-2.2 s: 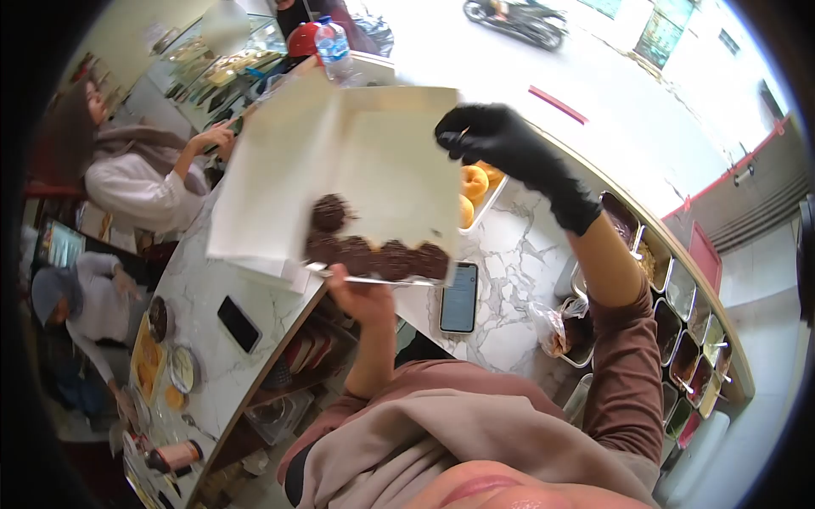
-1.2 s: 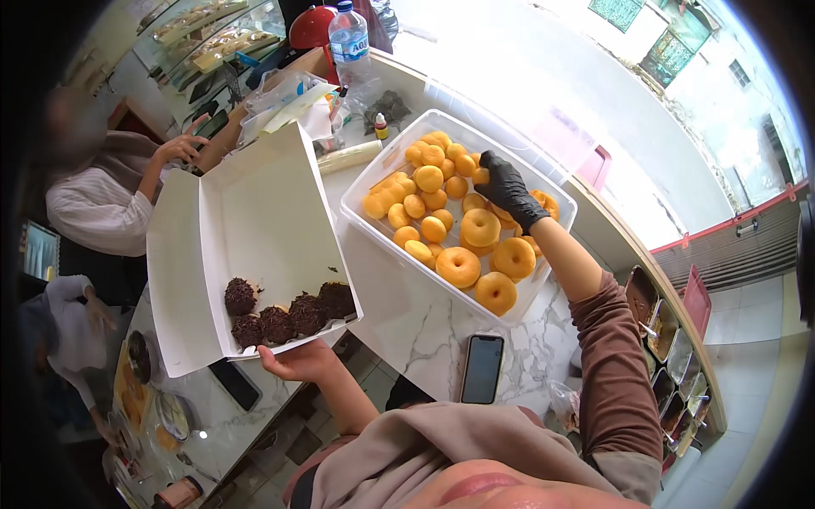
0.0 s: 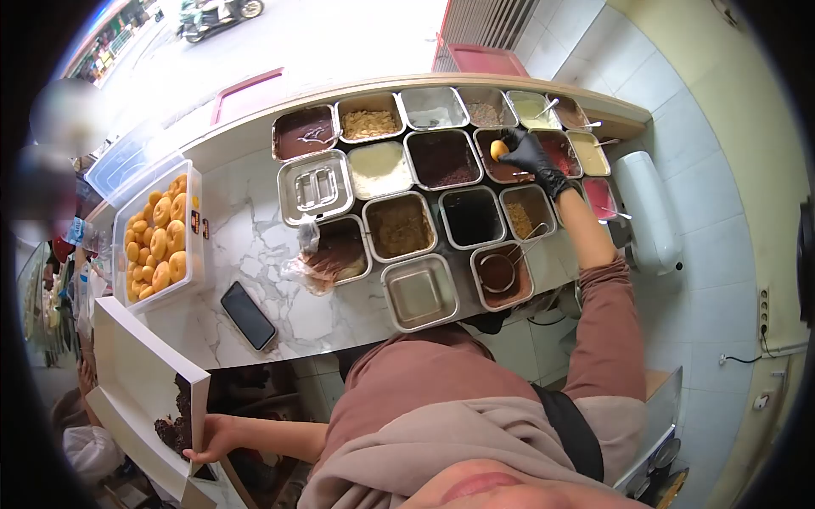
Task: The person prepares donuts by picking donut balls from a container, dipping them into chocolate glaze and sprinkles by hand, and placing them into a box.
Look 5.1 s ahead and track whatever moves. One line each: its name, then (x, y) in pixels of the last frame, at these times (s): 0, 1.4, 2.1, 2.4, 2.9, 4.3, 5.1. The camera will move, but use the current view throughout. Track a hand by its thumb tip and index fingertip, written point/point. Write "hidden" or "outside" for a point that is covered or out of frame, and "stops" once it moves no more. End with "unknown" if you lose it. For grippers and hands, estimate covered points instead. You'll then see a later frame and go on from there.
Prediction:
white cardboard donut box: (146, 388) (137, 351) (144, 354) (145, 324) (232, 239) (230, 254) (97, 373)
small donut ball: (499, 150) (458, 150) (430, 165) (440, 153) (439, 124) (245, 287) (111, 388)
left hand: (184, 450)/(172, 446) (170, 425)/(155, 412) (175, 430)/(161, 413) (177, 406)/(163, 382) (235, 329)/(228, 307) (241, 350)/(233, 317) (125, 422)/(119, 411)
right hand: (497, 158)/(497, 138) (470, 155)/(459, 141) (431, 166)/(427, 159) (452, 148)/(438, 145) (452, 126)/(432, 124) (376, 157)/(368, 149) (416, 138)/(417, 134)

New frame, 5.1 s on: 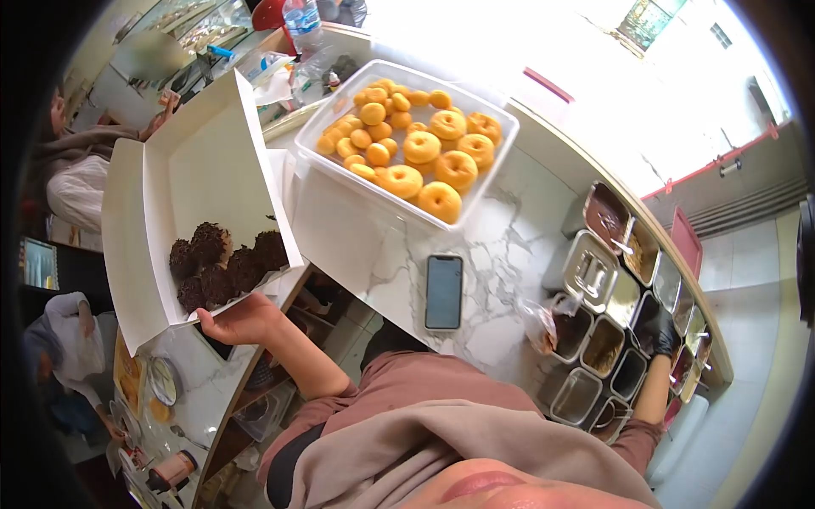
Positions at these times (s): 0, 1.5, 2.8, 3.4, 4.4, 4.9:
white cardboard donut box: (204, 204) (255, 214) (615, 258) (601, 249) (590, 265) (563, 262)
small donut ball: (210, 243) (262, 260) (599, 299) (586, 291) (573, 309) (547, 309)
small donut ball: hidden (497, 153) (671, 355) (683, 352) (681, 340) (646, 327)
left hand: (198, 310)/(191, 277) (244, 329)/(240, 289) (585, 380)/(574, 324) (575, 368)/(559, 313) (552, 395)/(539, 334) (526, 399)/(509, 337)
right hand: (656, 307)/(656, 303) (506, 160)/(487, 132) (670, 358)/(672, 346) (680, 357)/(684, 343) (685, 349)/(684, 336) (647, 333)/(647, 323)

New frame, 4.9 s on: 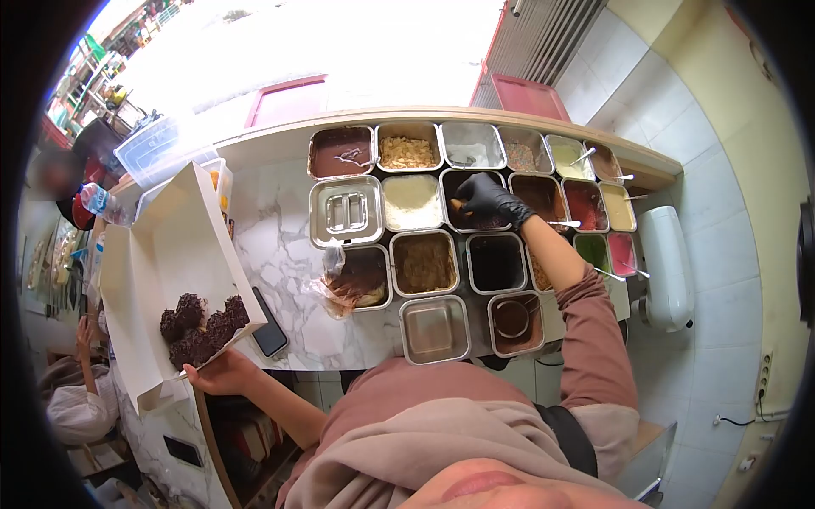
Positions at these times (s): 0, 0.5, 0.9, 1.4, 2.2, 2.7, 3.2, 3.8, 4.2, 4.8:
white cardboard donut box: (181, 280) (184, 273) (186, 268) (197, 261) (209, 250) (215, 253) (222, 253) (251, 249) (300, 257) (286, 279)
small donut ball: (191, 309) (194, 304) (197, 299) (207, 295) (218, 289) (221, 292) (228, 289) (259, 286) (317, 288) (300, 306)
small donut ball: (460, 204) (464, 210) (474, 199) (466, 210) (479, 198) (471, 207) (471, 197) (473, 190) (373, 255) (338, 294)
right hand: (463, 209)/(460, 199) (469, 214)/(463, 206) (489, 201)/(476, 191) (467, 213)/(470, 207) (495, 212)/(484, 210) (468, 211)/(466, 198) (484, 201)/(473, 196) (486, 195)/(471, 187) (392, 257)/(369, 243) (351, 272)/(343, 274)

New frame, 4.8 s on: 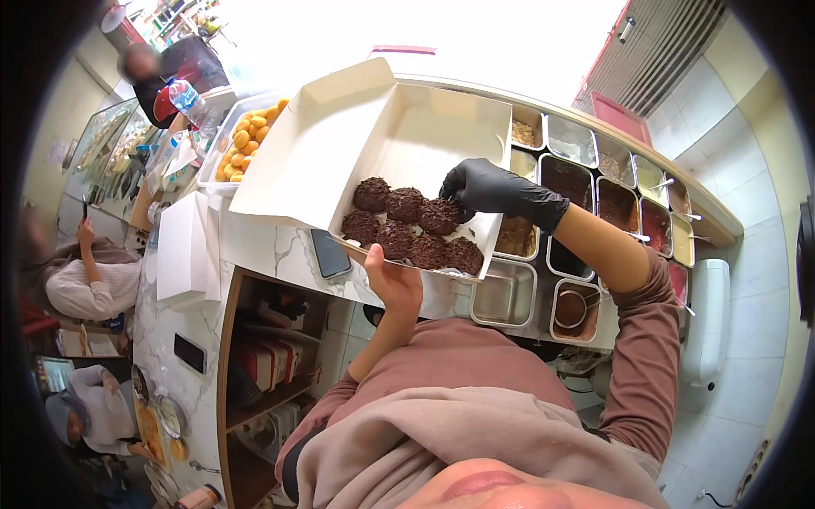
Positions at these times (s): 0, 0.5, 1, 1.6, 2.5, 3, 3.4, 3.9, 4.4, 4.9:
white cardboard donut box: (401, 172) (342, 175) (158, 237) (141, 232) (151, 224) (194, 202) (244, 174) (310, 138) (327, 125) (312, 136)
small donut ball: (405, 205) (332, 214) (167, 268) (144, 255) (154, 250) (191, 233) (232, 210) (292, 174) (310, 161) (294, 170)
small donut ball: (438, 216) (365, 217) (185, 250) (160, 246) (170, 242) (210, 225) (255, 204) (321, 184) (337, 172) (323, 179)
small donut ball: hidden hidden hidden (248, 108) (247, 108) (538, 120) (624, 205) (612, 213) (627, 195) (629, 195)
left hand: (375, 248)/(375, 214) (295, 275)/(303, 242) (166, 317)/(159, 294) (139, 292)/(139, 280) (146, 288)/(148, 273) (180, 288)/(179, 269) (217, 270)/(217, 251) (257, 228)/(266, 203) (273, 206)/(282, 183) (260, 220)/(268, 195)
right hand: (460, 196)/(449, 198) (564, 155)/(554, 150) (564, 187)/(564, 183) (337, 112)/(344, 104) (241, 124)/(241, 113) (531, 129)/(532, 108) (622, 210)/(626, 194) (610, 217)/(611, 202) (631, 204)/(631, 191) (632, 210)/(630, 195)

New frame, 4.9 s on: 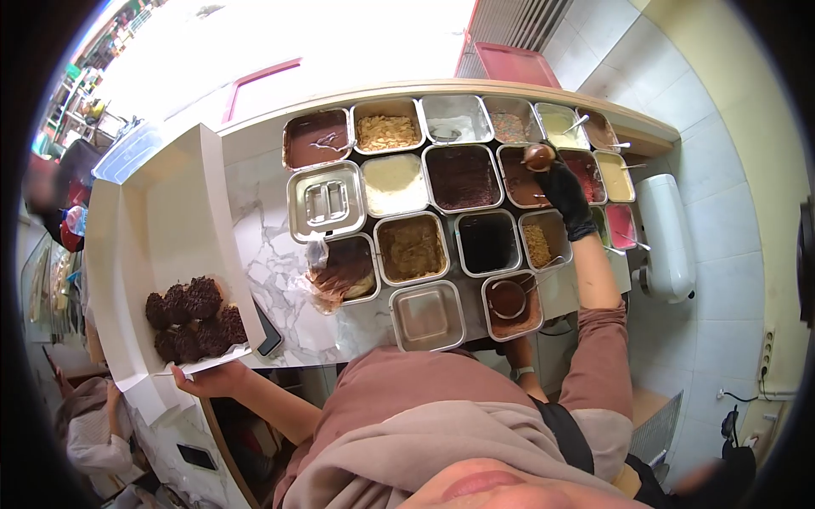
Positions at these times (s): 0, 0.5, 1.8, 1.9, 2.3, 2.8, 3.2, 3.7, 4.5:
white cardboard donut box: (176, 261) (168, 280) (298, 213) (310, 212) (319, 226) (298, 232) (206, 281) (108, 382) (114, 385)
small donut ball: (177, 303) (175, 318) (288, 254) (304, 253) (312, 264) (294, 272) (210, 320) (122, 411) (127, 409)
small donut ball: (204, 296) (199, 311) (324, 266) (340, 268) (347, 278) (329, 283) (241, 320) (132, 404) (134, 401)
small donut ball: (537, 157) (448, 180) (448, 165) (420, 191) (393, 273) (370, 284) (278, 308) (142, 393) (139, 388)
small donut ball: hidden hidden hidden hidden hidden hidden hidden (114, 269) (130, 246)
left hand: (173, 367)/(169, 335) (173, 377)/(168, 348) (256, 304)/(260, 266) (269, 301)/(276, 262) (280, 308)/(288, 270) (266, 320)/(269, 281) (200, 377)/(192, 343) (137, 453)/(118, 418) (135, 443)/(130, 423)
right hand: (545, 173)/(537, 158) (450, 175)/(448, 172) (464, 167)/(440, 154) (437, 193)/(411, 178) (404, 257)/(388, 251) (383, 246)/(364, 248) (454, 178)/(460, 175) (430, 184)/(431, 163) (153, 229)/(155, 214)

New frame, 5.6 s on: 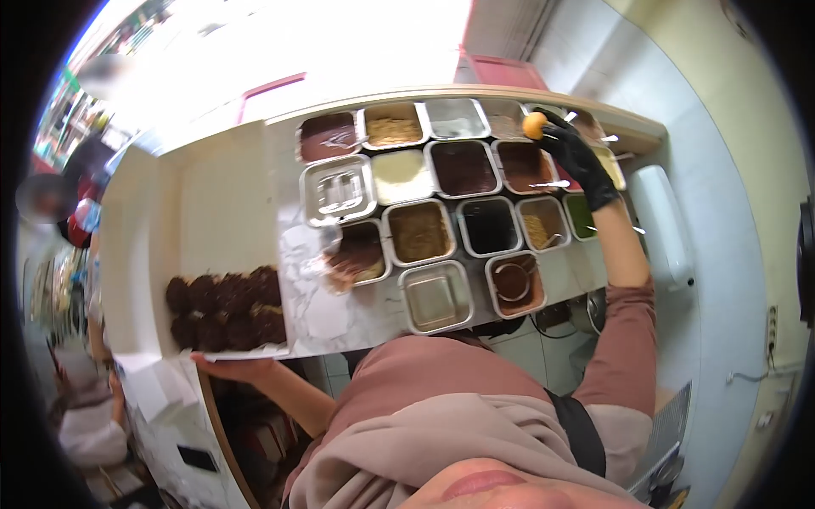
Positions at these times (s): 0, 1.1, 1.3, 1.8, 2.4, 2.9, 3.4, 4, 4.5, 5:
white cardboard donut box: (210, 248) (226, 226) (226, 229) (218, 235) (206, 257) (230, 235) (297, 212) (310, 236) (239, 286) (126, 375)
small donut ball: (204, 294) (221, 277) (219, 279) (216, 283) (209, 300) (230, 276) (319, 245) (329, 272) (247, 323) (140, 396)
small donut ball: (233, 293) (250, 278) (248, 279) (246, 282) (236, 297) (260, 276) (353, 252) (363, 275) (276, 315) (148, 380)
small donut ball: (264, 285) (278, 271) (276, 271) (274, 274) (262, 285) (291, 270) (386, 253) (399, 273) (305, 302) (154, 359)
small donut ball: (535, 125) (531, 150) (543, 148) (507, 145) (457, 173) (464, 163) (395, 156) (293, 248) (212, 313) (119, 393)
left hand: (195, 359)/(200, 311) (205, 336)/(207, 293) (203, 339)/(207, 303) (201, 342)/(203, 304) (199, 357)/(200, 315) (213, 334)/(218, 293) (297, 292)/(307, 254) (316, 319)/(323, 277) (246, 378)/(241, 338) (154, 434)/(142, 408)
right hand: (548, 133)/(538, 119) (532, 160)/(528, 146) (551, 155)/(541, 143) (514, 155)/(505, 140) (461, 176)/(453, 169) (477, 167)/(463, 161) (417, 150)/(395, 144) (318, 217)/(311, 210) (432, 155)/(424, 148) (457, 170)/(457, 165)

